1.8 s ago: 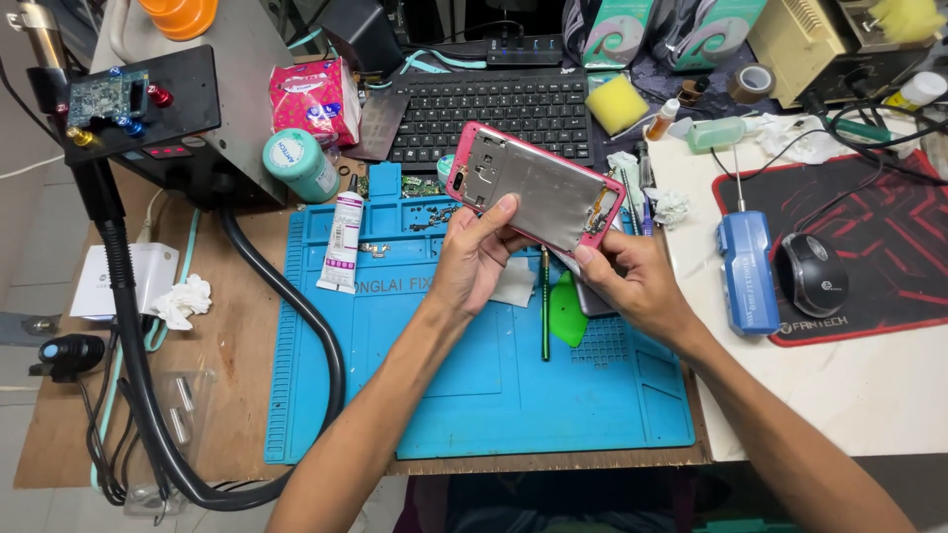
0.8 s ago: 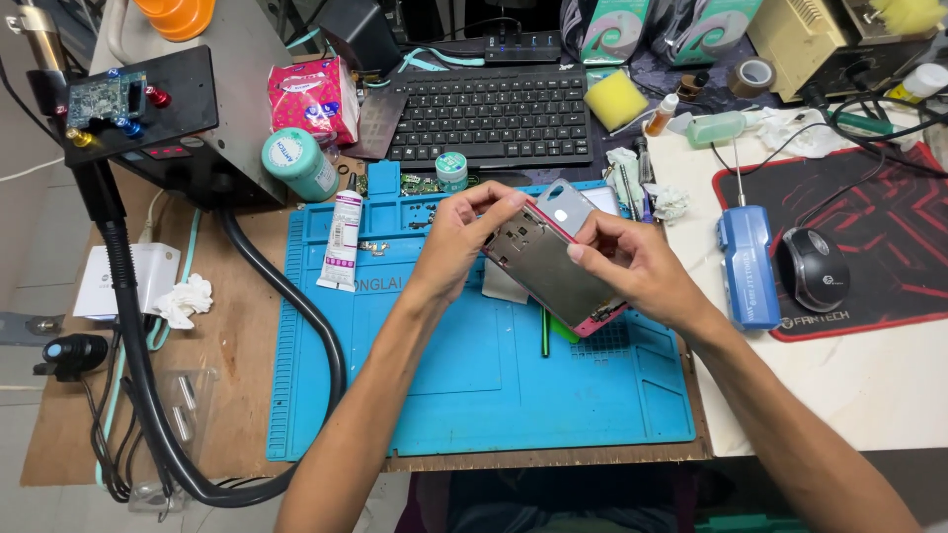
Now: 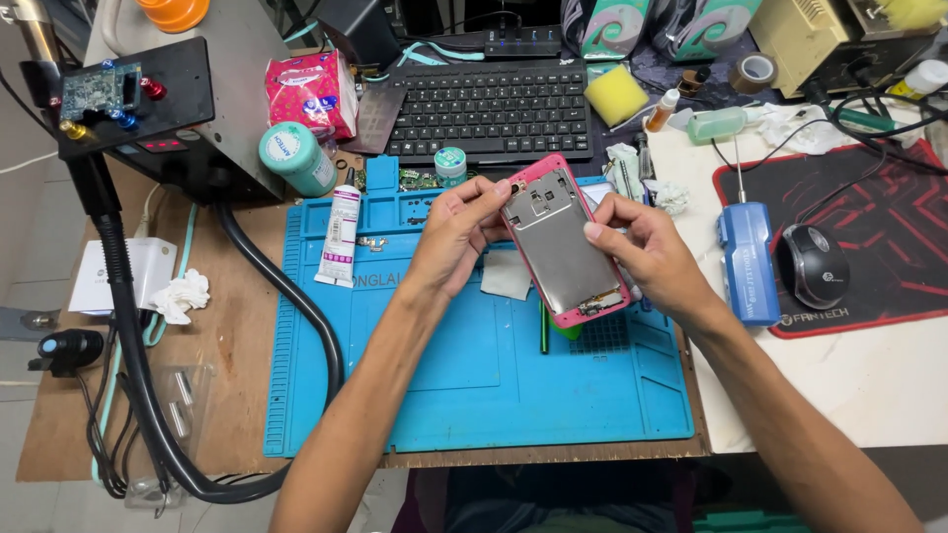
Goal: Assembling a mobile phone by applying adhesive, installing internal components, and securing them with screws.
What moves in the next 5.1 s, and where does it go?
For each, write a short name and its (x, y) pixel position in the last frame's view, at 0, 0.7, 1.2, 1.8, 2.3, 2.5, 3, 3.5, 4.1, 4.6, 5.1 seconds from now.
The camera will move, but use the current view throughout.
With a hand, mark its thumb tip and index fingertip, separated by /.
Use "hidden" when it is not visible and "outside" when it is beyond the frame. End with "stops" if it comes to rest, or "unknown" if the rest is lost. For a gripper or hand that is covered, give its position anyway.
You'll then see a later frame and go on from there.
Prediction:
pink phone with exposed metal back: (563, 240) (551, 237) (562, 268) (551, 257) (481, 197) (471, 186) (407, 166) (451, 178) (535, 224) (550, 240) (555, 244)
left hand: (510, 186)/(507, 203) (560, 233)/(552, 217) (577, 264)/(574, 247) (565, 249)/(561, 234) (482, 182)/(478, 175) (462, 173)/(462, 161) (389, 149)/(392, 138) (441, 161)/(440, 149) (536, 210)/(533, 190) (553, 225)/(555, 206) (564, 225)/(559, 212)
right hand: (586, 224)/(587, 237) (575, 234)/(581, 240) (601, 212)/(600, 220) (598, 200)/(591, 217) (664, 156)/(657, 190) (693, 147)/(692, 164) (620, 187)/(621, 189) (713, 141)/(712, 149) (705, 147)/(706, 156) (697, 177)/(700, 163) (656, 212)/(657, 184)

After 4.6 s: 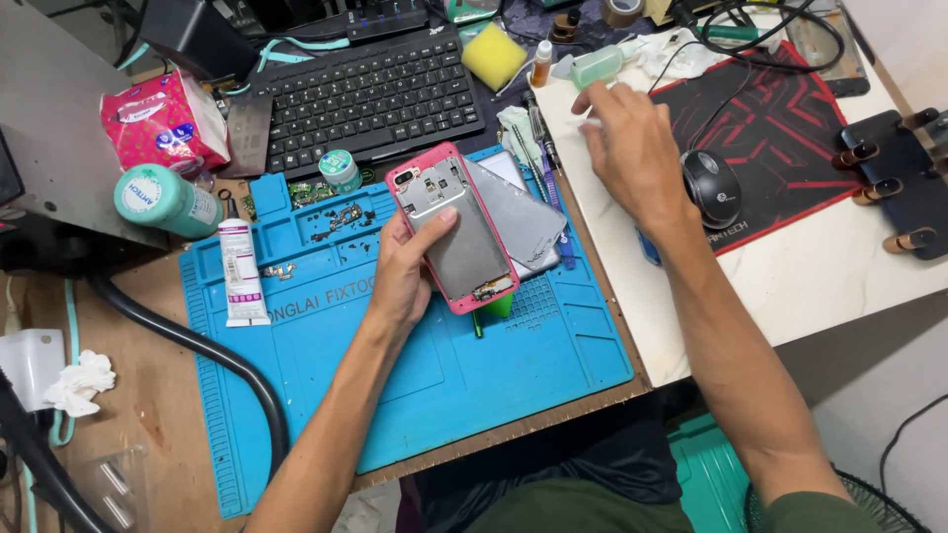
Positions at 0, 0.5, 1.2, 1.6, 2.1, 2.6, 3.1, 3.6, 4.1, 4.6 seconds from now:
pink phone with exposed metal back: (452, 228) (456, 232) (449, 227) (437, 223) (404, 207) (319, 186) (319, 185) (319, 184) (368, 196) (377, 199)
black precision screwdriver: (541, 130) (541, 130) (562, 129) (563, 132) (581, 100) (469, 201) (450, 244) (444, 257) (567, 98) (554, 134)
grey phone back cover: (518, 215) (518, 215) (518, 215) (518, 215) (518, 215) (518, 215) (469, 225) stops
left hand: (449, 214)/(451, 191) (460, 211)/(454, 198) (454, 208)/(449, 197) (445, 204)/(437, 188) (400, 196)/(399, 174) (308, 166)/(301, 161) (310, 170)/(303, 165) (308, 170)/(299, 162) (363, 186)/(355, 165) (372, 188)/(366, 167)
right hand: (584, 127)/(583, 113) (556, 170)/(550, 142) (580, 150)/(571, 124) (563, 143)/(571, 121) (593, 110)/(606, 130) (464, 235)/(499, 206) (491, 257)/(473, 238) (473, 261)/(469, 251) (569, 107)/(562, 96) (537, 138)/(558, 132)

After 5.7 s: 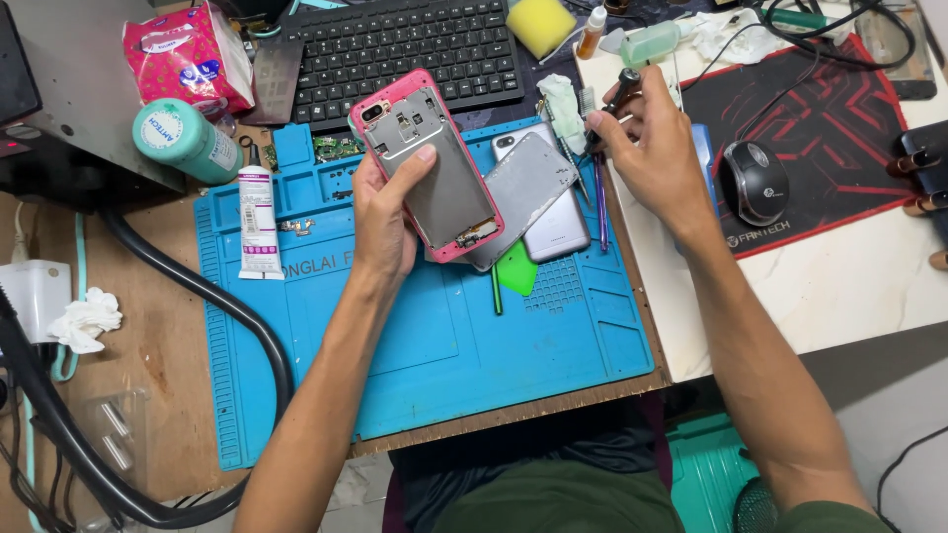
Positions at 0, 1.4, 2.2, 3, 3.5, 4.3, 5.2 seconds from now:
pink phone with exposed metal back: (427, 166) (477, 191) (475, 197) (472, 193) (479, 207) (485, 212) (487, 213)
black precision screwdriver: (612, 108) (552, 140) (548, 146) (562, 102) (543, 139) (537, 145) (551, 153)
left hand: (430, 152)/(428, 131) (497, 182)/(493, 168) (495, 181)/(501, 180) (496, 184)/(427, 87) (493, 174)/(469, 136) (497, 178)/(472, 141) (500, 180)/(477, 145)
right hand: (593, 112)/(609, 86) (548, 151)/(562, 128) (540, 157)/(550, 134) (556, 113)/(624, 47) (538, 155)/(580, 127) (551, 151)/(572, 129) (546, 153)/(597, 136)

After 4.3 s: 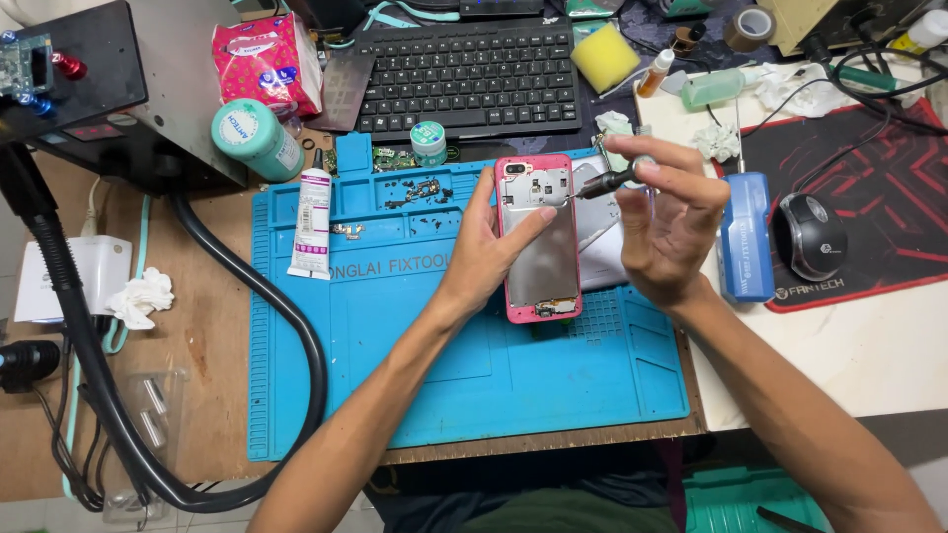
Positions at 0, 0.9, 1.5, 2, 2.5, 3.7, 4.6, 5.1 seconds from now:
black precision screwdriver: (607, 182) (619, 191) (626, 179) (610, 180) (602, 172) (652, 131) (614, 165) (614, 164)
left hand: (555, 207)/(533, 168) (557, 210)/(536, 173) (562, 212)/(541, 173) (561, 213)/(540, 178) (554, 210)/(530, 173) (558, 211)/(560, 182) (546, 200)/(546, 206) (546, 199)/(545, 207)
right hand: (619, 189)/(645, 171) (613, 190)/(668, 179) (643, 171)/(671, 162) (614, 176)/(646, 161) (585, 192)/(634, 144) (648, 135)/(660, 110) (611, 173)/(632, 148) (605, 175)/(625, 150)

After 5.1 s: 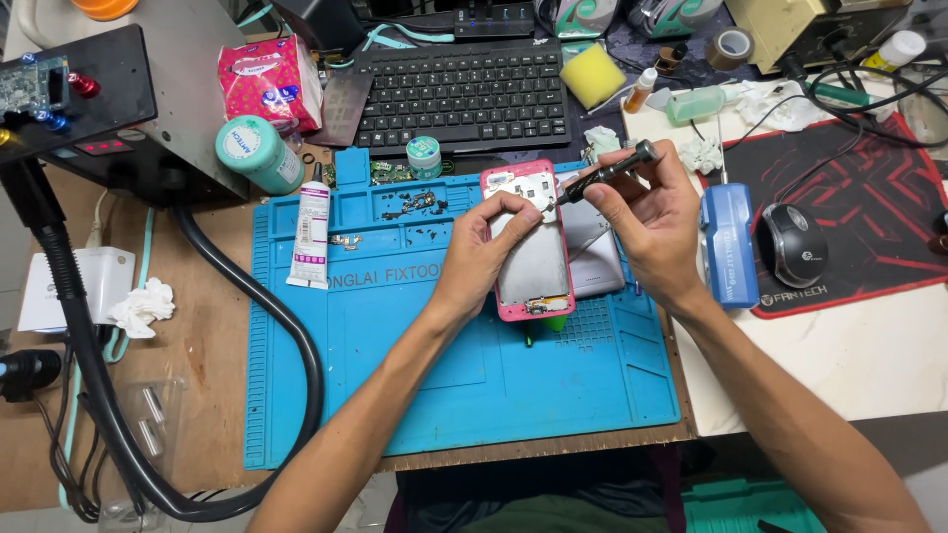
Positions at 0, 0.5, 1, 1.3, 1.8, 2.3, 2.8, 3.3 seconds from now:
pink phone with exposed metal back: (527, 240) (537, 247) (547, 263) stops
black precision screwdriver: (600, 175) (605, 181) (565, 214) (567, 219) (569, 222) (568, 225) (573, 228) (624, 198)
left hand: (536, 208)/(535, 216) (554, 225)/(522, 142) (563, 236)/(535, 145) (562, 243)/(540, 150) (573, 250)/(548, 155) (573, 252)/(548, 155) (573, 254)/(548, 157) (567, 245)/(541, 159)
right hand: (591, 185)/(610, 162) (588, 198)/(659, 141) (554, 231)/(598, 200) (553, 242)/(605, 213) (560, 236)/(602, 211) (564, 235)/(603, 215) (564, 233)/(601, 221) (647, 187)/(669, 177)

